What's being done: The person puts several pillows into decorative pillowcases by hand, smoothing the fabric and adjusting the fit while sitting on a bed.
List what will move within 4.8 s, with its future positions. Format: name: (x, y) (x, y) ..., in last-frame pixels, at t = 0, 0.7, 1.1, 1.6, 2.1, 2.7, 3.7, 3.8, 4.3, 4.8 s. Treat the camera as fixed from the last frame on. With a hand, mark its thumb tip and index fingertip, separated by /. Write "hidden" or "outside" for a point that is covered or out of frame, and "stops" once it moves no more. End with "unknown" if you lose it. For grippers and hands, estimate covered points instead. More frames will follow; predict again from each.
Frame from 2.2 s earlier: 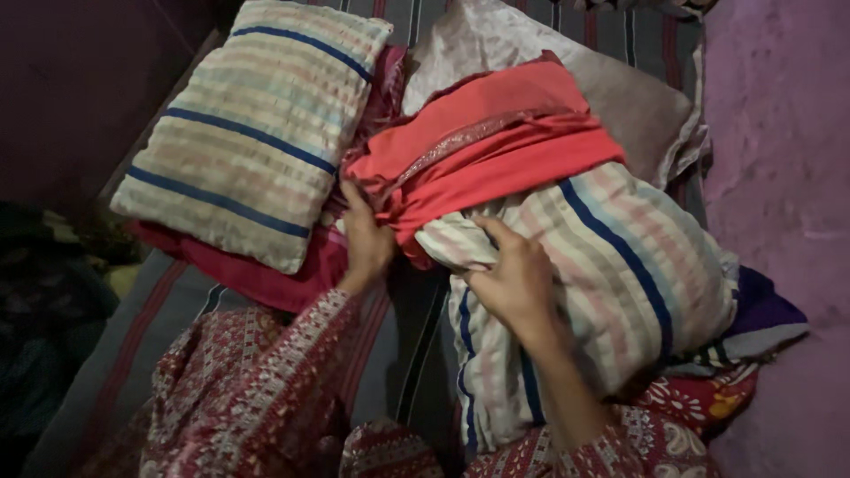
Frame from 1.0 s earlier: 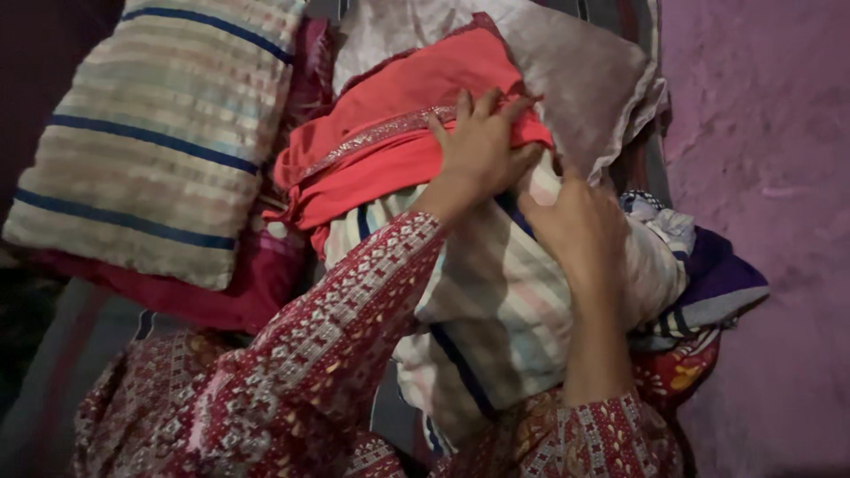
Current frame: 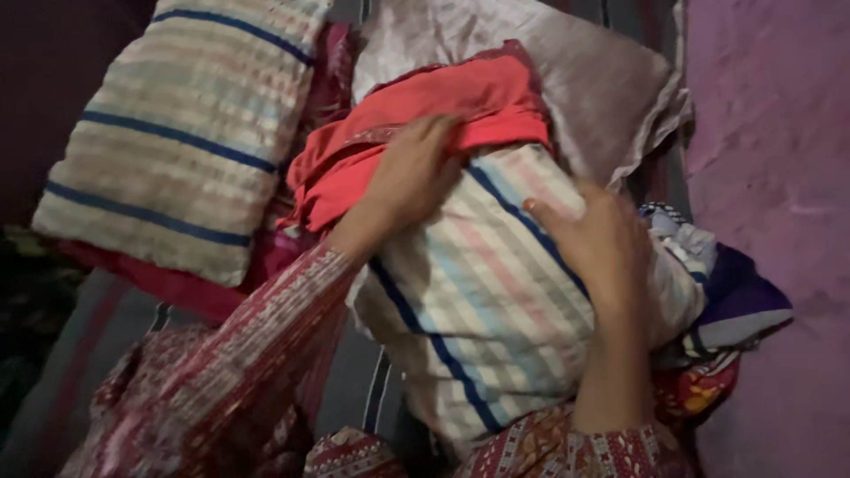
red pillowcase: (418, 117) (403, 107) (406, 130) (406, 121) (410, 139) (397, 134) (307, 132) (315, 120) (416, 230) (474, 291)
pastel striped pillow: (491, 266) (476, 247) (468, 265) (463, 268) (481, 291) (489, 269) (471, 267) (464, 270) outside outside
left hand: (456, 164)/(456, 119) (324, 202)/(290, 156) (301, 217)/(299, 169) (300, 190)/(285, 152) (459, 169)/(448, 120) (482, 100)/(470, 99) (308, 119)/(284, 104) (325, 121)/(310, 97) (541, 345)/(614, 325) (414, 327)/(414, 300)
right hand: (528, 207)/(572, 188) (325, 280)/(325, 215) (353, 284)/(342, 229) (357, 329)/(358, 263) (494, 178)/(548, 163) (478, 202)/(515, 200) (519, 190)/(570, 169) (521, 187)/(561, 160) (478, 169)/(513, 132) (712, 252)/(718, 231)

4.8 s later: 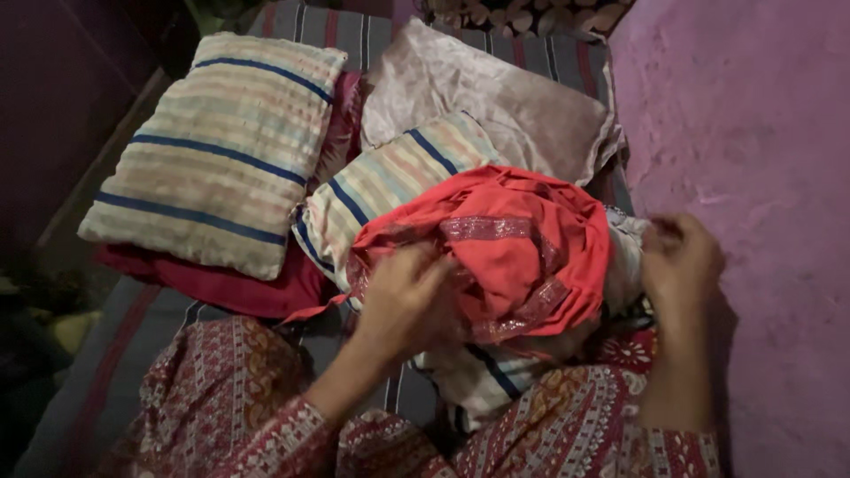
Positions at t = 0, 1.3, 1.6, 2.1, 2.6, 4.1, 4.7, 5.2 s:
red pillowcase: (491, 255) (484, 141) (531, 84) (519, 147) (696, 132) (638, 277) stops
pastel striped pillow: (425, 212) (425, 212) (425, 212) (425, 212) (425, 212) (433, 245) (265, 161) (277, 160)
left hand: (448, 287)/(449, 263) outside outside outside (508, 218)/(497, 158) (363, 184)/(327, 143) (276, 117)/(233, 86) (283, 107)/(241, 84)
right hand: (647, 229)/(649, 215) (781, 33)/(733, 46) outside unknown

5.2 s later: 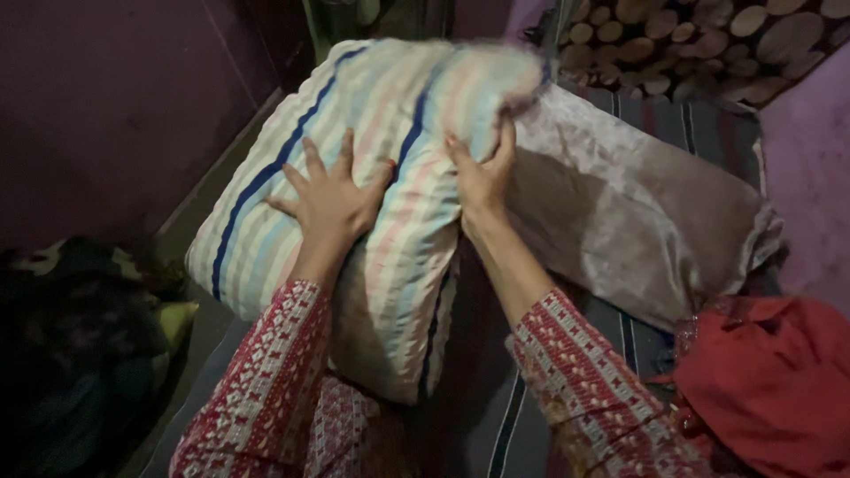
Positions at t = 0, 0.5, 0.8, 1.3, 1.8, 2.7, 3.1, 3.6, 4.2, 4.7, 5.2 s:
pastel striped pillow: (365, 206) (325, 200) (326, 196) (329, 200) (316, 209) stops
pale pink satin pillowcase: (631, 212) (631, 212) (631, 212) (657, 221) (743, 211) (702, 211) (629, 266) (617, 323) (620, 324) (622, 315) (605, 312)
grey-green pillow: hidden hidden hidden hidden hidden hidden hidden hidden (500, 407) (522, 384) (520, 394)
left hand: (392, 168)/(349, 134) (402, 163)/(364, 125) (403, 159)/(361, 122) (480, 238)/(463, 201) (674, 304)/(657, 293) (603, 276)/(612, 278) (474, 333)/(484, 338) (451, 368)/(466, 362) (472, 395)/(476, 364) (473, 300)/(460, 283) (491, 359)/(435, 336)
right hand: (454, 136)/(492, 117) (553, 243)/(590, 215) (660, 317)/(707, 288) (679, 316)/(690, 317) (684, 311)/(697, 323) (672, 303)/(664, 291) (706, 350)/(713, 325) (590, 396)/(588, 398) (529, 393)/(521, 389) (523, 419)/(536, 449) (558, 398)/(559, 389)

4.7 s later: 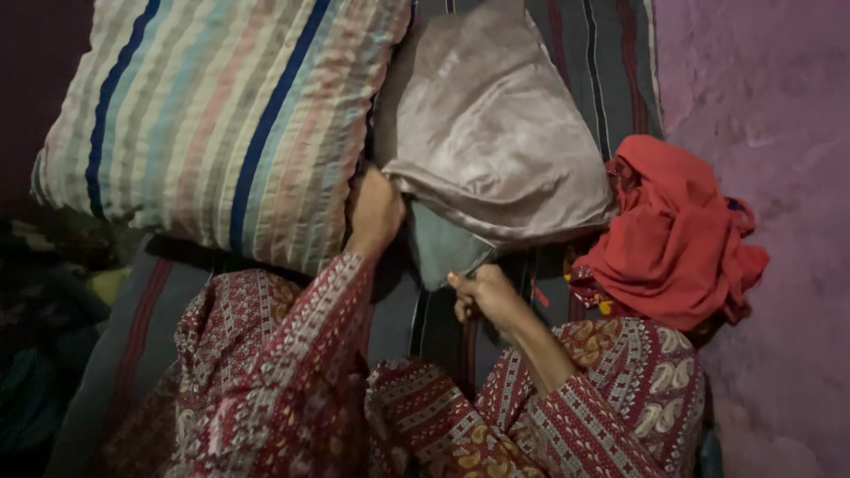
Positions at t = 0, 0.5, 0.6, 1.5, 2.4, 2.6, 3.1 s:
pale pink satin pillowcase: (494, 130) (481, 137) (486, 141) (456, 147) (462, 140) (460, 142) (454, 135)
grey-green pillow: (445, 243) (451, 260) (451, 261) (451, 270) (471, 263) (477, 260) (468, 259)
left hand: (394, 183)/(380, 171) (420, 235)/(363, 222) (420, 252)/(384, 264) (354, 255)/(346, 276) (369, 265)/(355, 271) (372, 268)/(353, 272) (364, 271)/(362, 282)
right hand: (450, 273)/(464, 294) (485, 256)/(487, 250) (514, 250)/(521, 238) (563, 245)/(571, 238) (572, 190)/(572, 192) (587, 176)/(586, 180) (568, 212)/(585, 184)

